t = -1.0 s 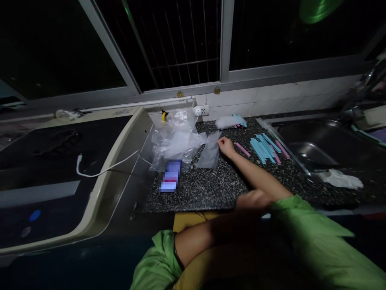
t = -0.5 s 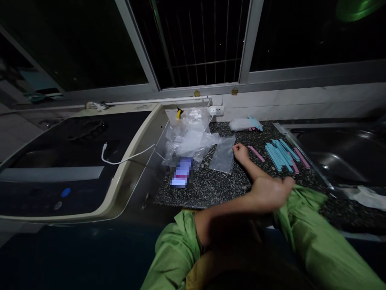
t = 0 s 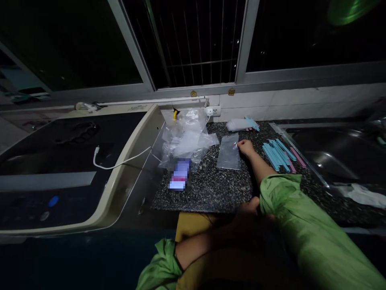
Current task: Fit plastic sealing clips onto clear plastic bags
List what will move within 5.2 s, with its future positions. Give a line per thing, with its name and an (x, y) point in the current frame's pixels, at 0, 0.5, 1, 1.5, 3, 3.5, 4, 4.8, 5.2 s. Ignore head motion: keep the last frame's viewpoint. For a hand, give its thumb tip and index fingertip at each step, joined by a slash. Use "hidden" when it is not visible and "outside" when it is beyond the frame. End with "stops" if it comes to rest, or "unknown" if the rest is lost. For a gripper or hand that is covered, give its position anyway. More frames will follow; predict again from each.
clear plastic bag: (229, 151) (226, 151) (232, 153) (223, 170) (222, 179) (222, 178) (219, 179) (222, 179) (225, 174)
left hand: (271, 213)/(265, 208) (250, 186)/(252, 189) (214, 147)/(214, 149) (213, 151)/(212, 155) (219, 158)/(216, 161) (216, 156)/(216, 159) (217, 156)/(214, 159) (224, 160)/(219, 168) (225, 162)/(220, 172)
right hand: (237, 145)/(237, 146) (234, 144)/(234, 146) (242, 146)/(243, 148) (231, 157)/(233, 162) (227, 162)/(229, 167) (227, 162)/(230, 166) (228, 162)/(231, 166) (228, 159)/(231, 163) (232, 155)/(235, 159)

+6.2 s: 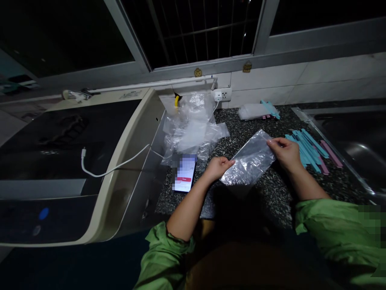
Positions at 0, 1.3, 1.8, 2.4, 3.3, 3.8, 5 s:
clear plastic bag: (248, 163) (233, 168) (229, 163) (222, 156) (226, 162) (228, 168) (231, 174)
left hand: (236, 161)/(226, 169) (226, 150)/(228, 154) (217, 146)/(220, 150) (208, 143)/(211, 146) (216, 145)/(214, 154) (221, 147)/(220, 155) (229, 158)/(232, 159)
right hand: (264, 141)/(266, 143) (242, 158)/(244, 162) (236, 166)/(240, 170) (252, 160)/(254, 163) (289, 153)/(290, 152) (285, 155)/(292, 156) (245, 154)/(246, 152)

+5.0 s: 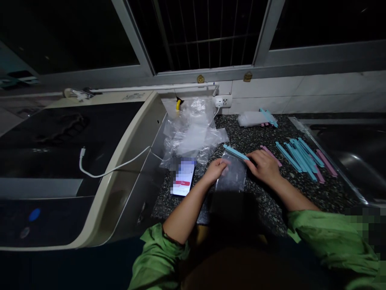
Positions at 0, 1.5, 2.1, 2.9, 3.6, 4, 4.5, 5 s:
clear plastic bag: (230, 179) (230, 184) (228, 181) (230, 185) (230, 187) (231, 187) (231, 186) (214, 186)
blue sealing clip: (237, 154) (228, 163) (233, 160) (234, 163) (234, 163) (234, 163) (234, 163) (215, 163)
left hand: (228, 163)/(231, 164) (230, 160)/(226, 168) (227, 163)/(227, 161) (225, 154)/(229, 163) (226, 154)/(226, 165) (225, 154)/(226, 165) (223, 153)/(225, 166) (204, 155)/(208, 165)
right hand: (244, 160)/(245, 158) (232, 166)/(233, 162) (238, 164)/(237, 161) (239, 165)/(236, 163) (239, 166)/(238, 164) (240, 166)/(237, 163) (239, 166)/(236, 163) (220, 164)/(217, 162)

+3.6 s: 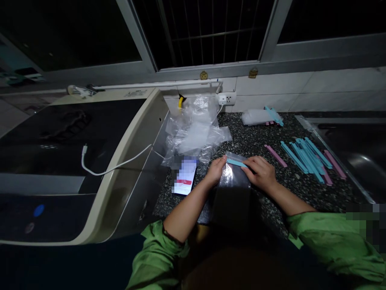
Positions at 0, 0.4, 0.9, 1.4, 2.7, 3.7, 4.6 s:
clear plastic bag: (233, 187) (233, 187) (233, 186) (216, 185) (221, 189) stops
blue sealing clip: (237, 163) (237, 163) (237, 163) (217, 162) (218, 163) (229, 161) (235, 161)
left hand: (229, 153)/(229, 165) (228, 153)/(228, 165) (226, 152)/(228, 165) (207, 154)/(211, 164) (207, 156)/(210, 166) (210, 158)/(215, 166) (210, 159)/(214, 168)
right hand: (242, 166)/(241, 164) (243, 166)/(240, 163) (243, 166)/(240, 163) (223, 163)/(220, 161) (225, 165)/(222, 162) (233, 160)/(231, 157) (240, 157)/(239, 155)

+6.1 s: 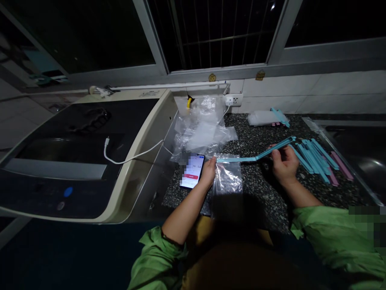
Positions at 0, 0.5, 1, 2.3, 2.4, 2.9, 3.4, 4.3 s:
blue sealing clip: (256, 158) (256, 156) (257, 153) (259, 154) (259, 155) (262, 157) (274, 151) (255, 161)
left hand: (215, 154)/(219, 163) (215, 153)/(219, 162) (214, 153)/(219, 162) (216, 153)/(220, 163) (216, 153)/(220, 162) (218, 154)/(221, 161) (227, 164)/(225, 161) (228, 163)/(225, 166)
right hand: (272, 149)/(271, 147) (278, 147)/(274, 147) (279, 147)/(274, 146) (254, 155)/(254, 152) (252, 158)/(252, 155) (254, 160)/(255, 158) (262, 151)/(263, 151) (247, 161)/(249, 160)

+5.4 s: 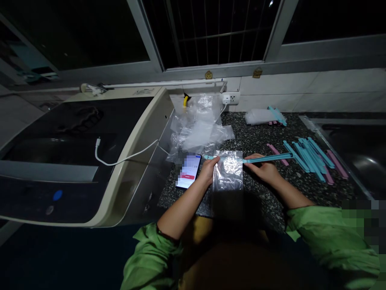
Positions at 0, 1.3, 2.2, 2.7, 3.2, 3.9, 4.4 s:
blue sealing clip: (249, 160) (248, 157) (237, 156) (233, 157) (232, 158) (227, 158) (226, 157)
right hand: (245, 162)/(244, 161) (251, 160)/(252, 156) (248, 162)/(245, 159) (246, 163)/(243, 160) (245, 163)/(243, 161) (240, 162)/(238, 159) (242, 162)/(239, 159)

